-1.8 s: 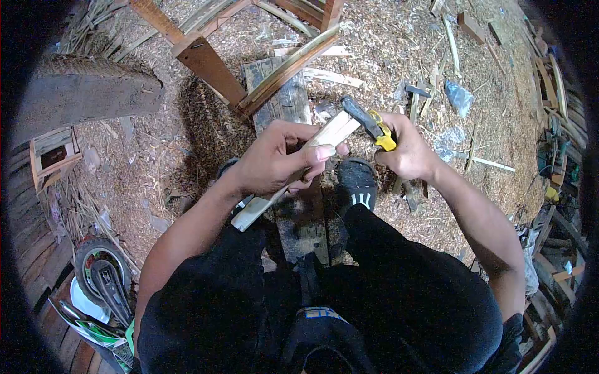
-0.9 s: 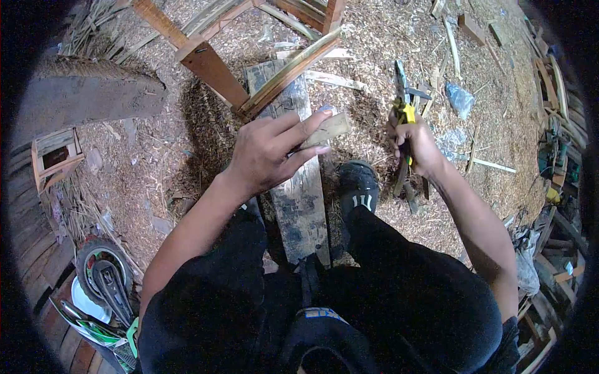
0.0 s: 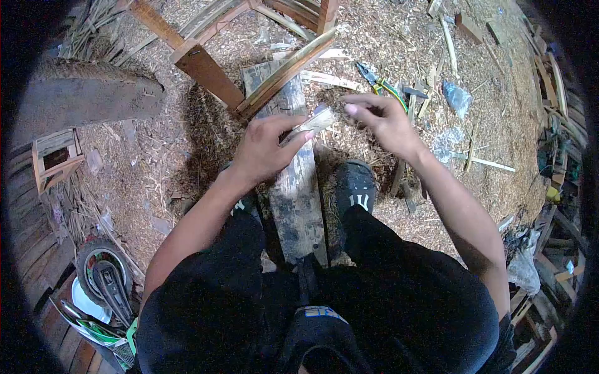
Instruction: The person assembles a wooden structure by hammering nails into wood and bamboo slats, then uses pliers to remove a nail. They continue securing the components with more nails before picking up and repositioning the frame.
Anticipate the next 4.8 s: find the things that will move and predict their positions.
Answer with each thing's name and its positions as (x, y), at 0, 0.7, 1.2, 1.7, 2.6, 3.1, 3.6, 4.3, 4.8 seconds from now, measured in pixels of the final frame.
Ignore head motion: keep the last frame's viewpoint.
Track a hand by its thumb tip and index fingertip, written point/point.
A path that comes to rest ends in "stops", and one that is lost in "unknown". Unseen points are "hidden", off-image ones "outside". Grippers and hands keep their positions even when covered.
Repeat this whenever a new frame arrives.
loose grayish bamboo slat: (311, 125) (308, 122) (322, 105) (364, 86) (400, 55) (454, 76) (423, 63) (418, 54) (415, 49)
wooden frame with bamboo slats: (256, 53) (256, 53) (256, 53) (249, 40) (275, 46) (279, 40) (289, 61) (286, 71) (277, 65)
left hand: (308, 135)/(306, 117) (270, 143)/(264, 137) (234, 126)/(232, 127) (192, 72)/(182, 64) (190, 67)/(208, 59) (141, 60)/(173, 57) (126, 65)/(176, 56) (136, 44)/(187, 37) (144, 38)/(193, 30)
right hand: (349, 110)/(346, 102) (344, 104)/(340, 106) (380, 77)/(369, 81) (347, 3)/(348, 3) outside unknown

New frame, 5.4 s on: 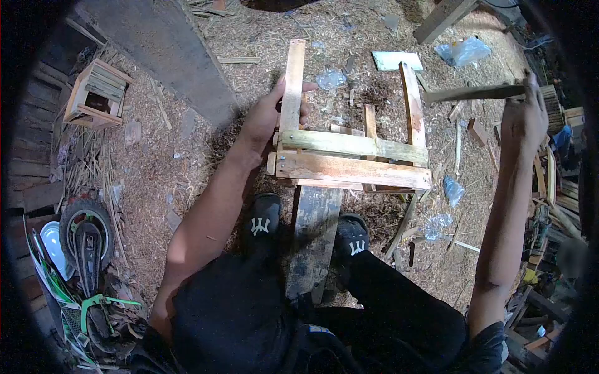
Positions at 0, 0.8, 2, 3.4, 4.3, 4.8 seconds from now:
loose grayish bamboo slat: (473, 93) (394, 62) (353, 123) (352, 121) (360, 125) (360, 126)
left hand: (282, 78)/(311, 89) (287, 91)/(290, 76) (298, 110)/(289, 79) (293, 107)/(292, 79) (287, 112)/(290, 85) (287, 111)/(290, 84)
right hand: (531, 80)/(525, 69) (440, 118)/(430, 104) (414, 140)/(410, 124) (416, 140)/(409, 118) (425, 144)/(424, 128) (425, 147)/(424, 133)

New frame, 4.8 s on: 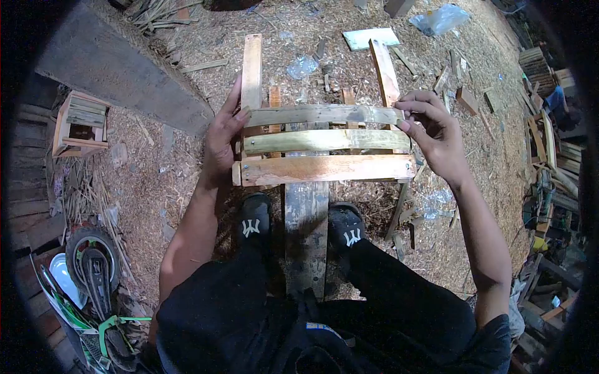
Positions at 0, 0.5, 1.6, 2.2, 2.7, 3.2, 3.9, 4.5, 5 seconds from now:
loose grayish bamboo slat: (325, 113) (324, 111) (326, 112) (323, 112) (324, 111) (322, 115) (308, 110) (307, 106) (305, 112)
left hand: (244, 111)/(247, 82) (245, 109)/(247, 79) (231, 101)/(245, 78) (248, 109)/(246, 76) (242, 105)/(247, 78) (244, 104)/(250, 78) (248, 102)/(253, 76) (238, 100)/(247, 76) (241, 102)/(247, 74)
right hand: (402, 124)/(399, 108) (401, 122)/(398, 107) (399, 124)/(396, 109) (398, 121)/(395, 107) (399, 121)/(395, 105) (405, 122)/(404, 114) (343, 117)/(319, 98) (344, 117)/(318, 97) (345, 120)/(315, 102)

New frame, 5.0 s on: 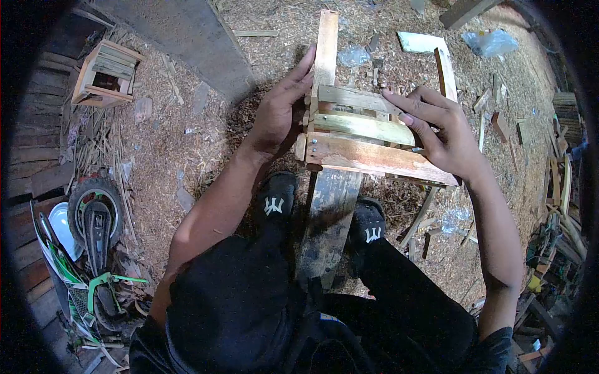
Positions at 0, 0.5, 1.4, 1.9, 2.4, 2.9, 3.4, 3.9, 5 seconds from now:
loose grayish bamboo slat: (373, 101) (371, 105) (379, 104) (383, 109) (382, 106) (385, 108) (385, 124) (386, 124) (391, 112)
wooden frame with bamboo slats: (377, 128) (376, 129) (379, 130) (381, 136) (381, 134) (385, 136) (387, 145) (387, 147) (391, 136)
left hand: (309, 73)/(316, 48) (311, 74)/(315, 48) (325, 89)/(315, 54) (316, 90)/(312, 56) (318, 86)/(317, 55) (305, 79)/(318, 52) (302, 78)/(321, 46) (331, 105)/(322, 43) (333, 92)/(334, 66)
right hand: (410, 119)/(387, 94) (407, 123)/(384, 97) (418, 119)/(399, 95) (443, 132)/(432, 107) (442, 132)/(431, 109) (448, 136)/(435, 111) (447, 148)/(439, 120) (448, 151)/(440, 122) (452, 138)/(445, 111)

